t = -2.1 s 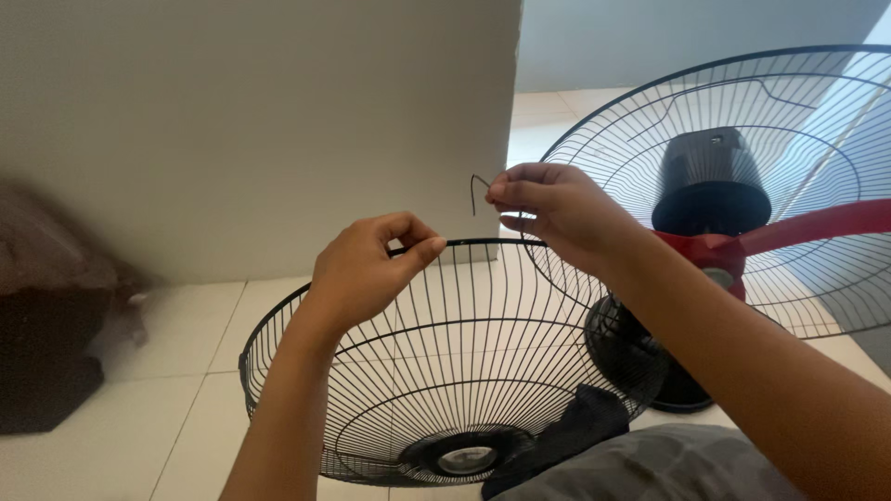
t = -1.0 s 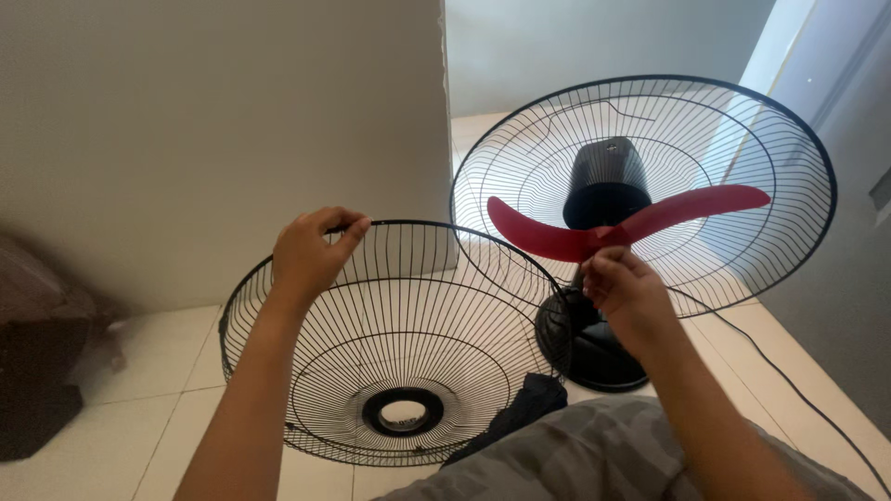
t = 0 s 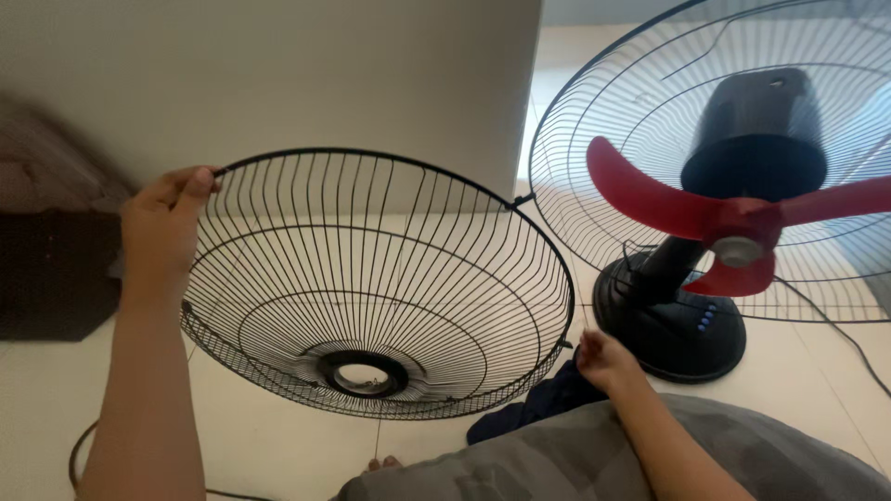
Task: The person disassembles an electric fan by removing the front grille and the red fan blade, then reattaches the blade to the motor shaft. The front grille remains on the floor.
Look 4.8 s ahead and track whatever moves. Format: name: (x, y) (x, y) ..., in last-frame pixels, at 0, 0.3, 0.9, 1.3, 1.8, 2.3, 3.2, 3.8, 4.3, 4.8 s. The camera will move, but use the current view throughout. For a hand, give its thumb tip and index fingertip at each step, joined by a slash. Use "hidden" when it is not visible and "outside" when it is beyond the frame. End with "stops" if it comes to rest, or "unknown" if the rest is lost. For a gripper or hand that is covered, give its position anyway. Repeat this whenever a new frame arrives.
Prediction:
black wire front fan grille: (373, 285) (377, 280) (385, 290) (389, 300) (398, 314) (388, 315) (379, 315) (395, 302) (389, 304) (387, 310)
small bent black wire tie: (587, 343) (568, 358) (541, 361) (515, 364) stops
left hand: (208, 171)/(216, 171) (215, 169)/(220, 169) (235, 179)/(237, 180) (223, 182)/(231, 182) (256, 182)/(264, 180) (271, 187)/(277, 174) (457, 242)/(407, 157) (473, 224)/(424, 165) (466, 223)/(419, 165) (461, 224)/(421, 172)
right hand: (585, 323)/(583, 329) (575, 359)/(569, 363) (574, 361)/(567, 362) (606, 304)/(596, 300) (573, 278)/(571, 238) (570, 261)/(570, 243) (537, 264)/(538, 244) (544, 258)/(536, 258) (488, 216)/(486, 204) (486, 215)/(485, 205)

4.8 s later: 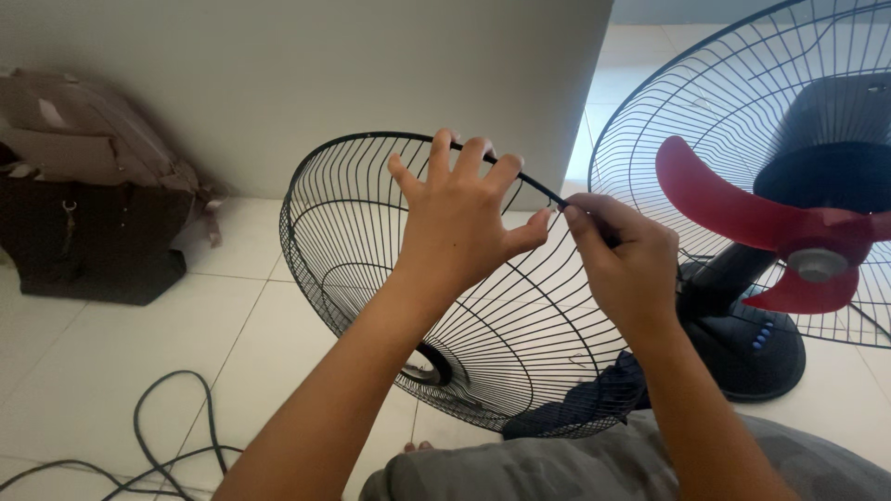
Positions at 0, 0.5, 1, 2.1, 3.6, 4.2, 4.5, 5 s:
black wire front fan grille: (462, 299) (461, 296) (470, 297) (461, 314) (449, 328) (425, 290) (411, 292) (418, 283)
left hand: (545, 218)/(507, 165) (555, 214)/(511, 168) (549, 208)/(515, 165) (517, 204)/(507, 179) (552, 236)/(535, 224) (524, 200)/(512, 193) (510, 201)/(497, 194) (440, 169)/(434, 172)
right hand: (573, 212)/(570, 202) (574, 209)/(570, 201) (575, 209)/(569, 200) (582, 253)/(567, 264) (554, 260)/(538, 261) (584, 289)/(572, 298) (587, 327)/(575, 335) (608, 361)/(606, 338)

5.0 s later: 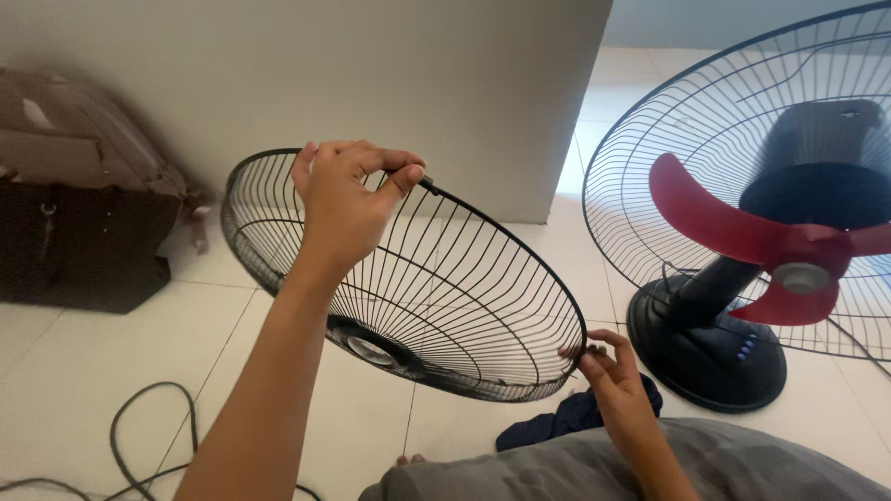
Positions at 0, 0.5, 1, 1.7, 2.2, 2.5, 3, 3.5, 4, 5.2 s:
black wire front fan grille: (404, 281) (460, 286) (465, 282) (455, 273) (457, 293) (463, 289) (460, 287) (459, 290) (455, 289) (495, 296)
left hand: (425, 168)/(420, 171) (383, 136)/(386, 137) (330, 148)/(340, 155) (372, 187)/(336, 131) (543, 245)/(514, 157) (539, 238)/(511, 155) (535, 234)/(509, 157) (541, 241)/(519, 163) (542, 245)/(522, 168) (506, 178)/(457, 149)
right hand: (589, 359)/(587, 337) (652, 309)/(647, 308) (633, 241)/(631, 247) (614, 240)/(608, 247) (592, 244)/(584, 248) (600, 234)/(586, 218) (590, 226)/(587, 225) (586, 238)/(583, 235) (582, 241)/(579, 240) (535, 135)/(536, 154)

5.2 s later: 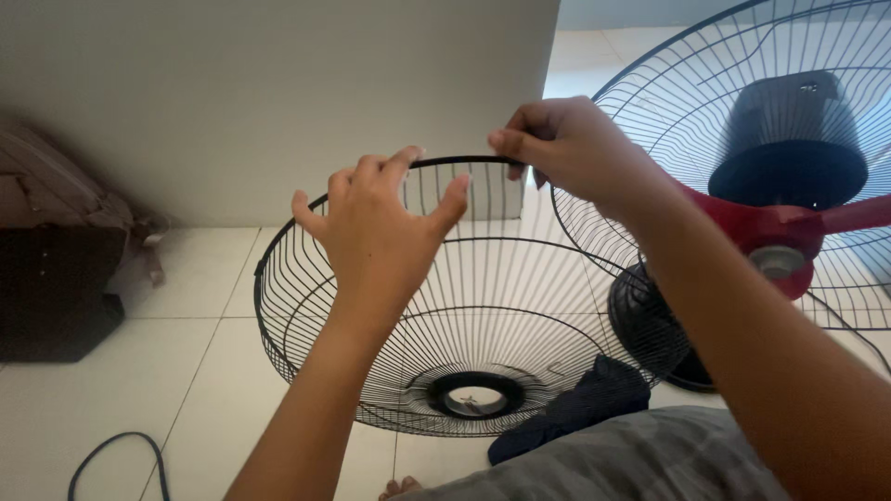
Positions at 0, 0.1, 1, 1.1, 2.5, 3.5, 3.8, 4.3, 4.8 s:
black wire front fan grille: (471, 306) (471, 306) (455, 308) (454, 307) (448, 314) (450, 316) (450, 316) (448, 319) (462, 317)
left hand: (468, 185)/(416, 159) (470, 184)/(418, 159) (421, 176)/(419, 176) (417, 176)/(413, 175) (414, 190)/(407, 191) (413, 189)/(411, 188) (424, 191)/(410, 195) (435, 196)/(421, 198) (461, 193)/(445, 195)
right hand: (494, 139)/(497, 157) (503, 133)/(505, 143) (485, 168)/(487, 171) (479, 164)/(481, 168) (477, 181)/(477, 189) (481, 182)/(483, 193) (481, 184)/(481, 195) (494, 191)/(479, 180) (514, 193)/(512, 184)

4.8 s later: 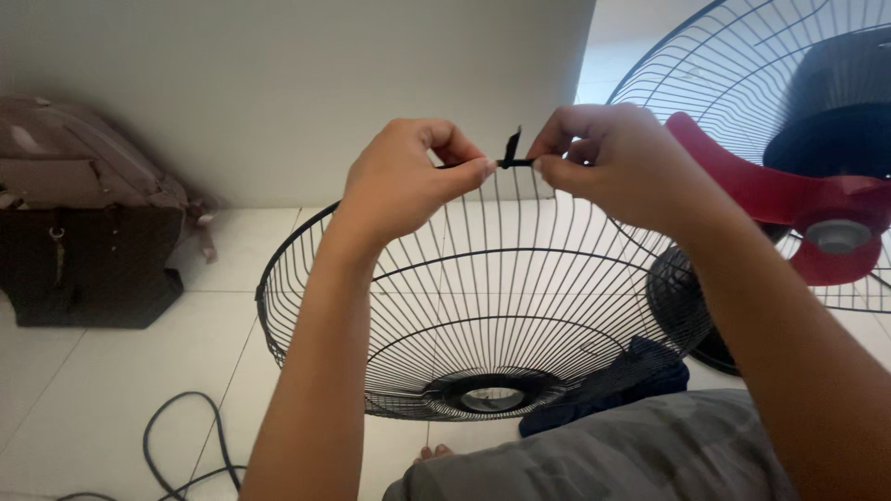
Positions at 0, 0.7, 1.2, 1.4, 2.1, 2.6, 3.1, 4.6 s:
black wire front fan grille: (487, 298) (498, 296) (495, 294) (498, 295) (501, 283) (472, 287) (435, 275) (480, 298)
left hand: (489, 169)/(473, 171) (500, 169)/(483, 175) (448, 166)/(436, 169) (419, 167)/(410, 170) (427, 161)/(412, 134) (339, 196)/(330, 155) (298, 319)/(284, 332) (390, 360)/(399, 385)
right hand: (547, 169)/(545, 160) (542, 165)/(537, 161) (666, 220)/(633, 247) (684, 262)/(649, 268) (676, 346)/(653, 365) (673, 343)/(640, 342) (614, 295)/(606, 325) (590, 352)/(573, 367)

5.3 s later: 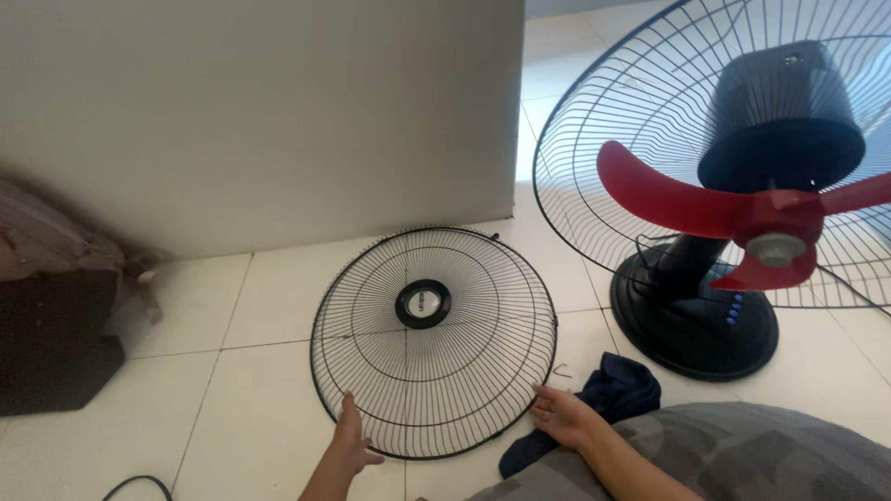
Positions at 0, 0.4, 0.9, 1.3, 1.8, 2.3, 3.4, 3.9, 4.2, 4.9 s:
black wire front fan grille: (433, 341) (704, 411) stops
red three-wing fan blade: (778, 218) (778, 218) (778, 218) (778, 218) (778, 218) (778, 239) (782, 250) stops
gray blade cap nut: (774, 248) (774, 248) (774, 248) (774, 248) (774, 248) hidden (788, 278) (781, 280) stops
left hand: (347, 391)/(348, 410) (348, 388)/(353, 408) (434, 340)/(419, 336) (601, 247)/(548, 227) (744, 268)/(678, 227) (782, 251)/(735, 186) (767, 259)/(743, 218) (759, 240)/(754, 235) (761, 237)/(756, 232) (766, 236)/(766, 216)
right hand: (534, 381)/(527, 389) (548, 372)/(538, 386) (586, 391)/(558, 392) (626, 380)/(600, 376) (780, 287)/(740, 289) (841, 245)/(784, 264) (780, 278)/(767, 302) (766, 273)/(772, 313) (748, 278)/(773, 318) (745, 280)/(765, 321)

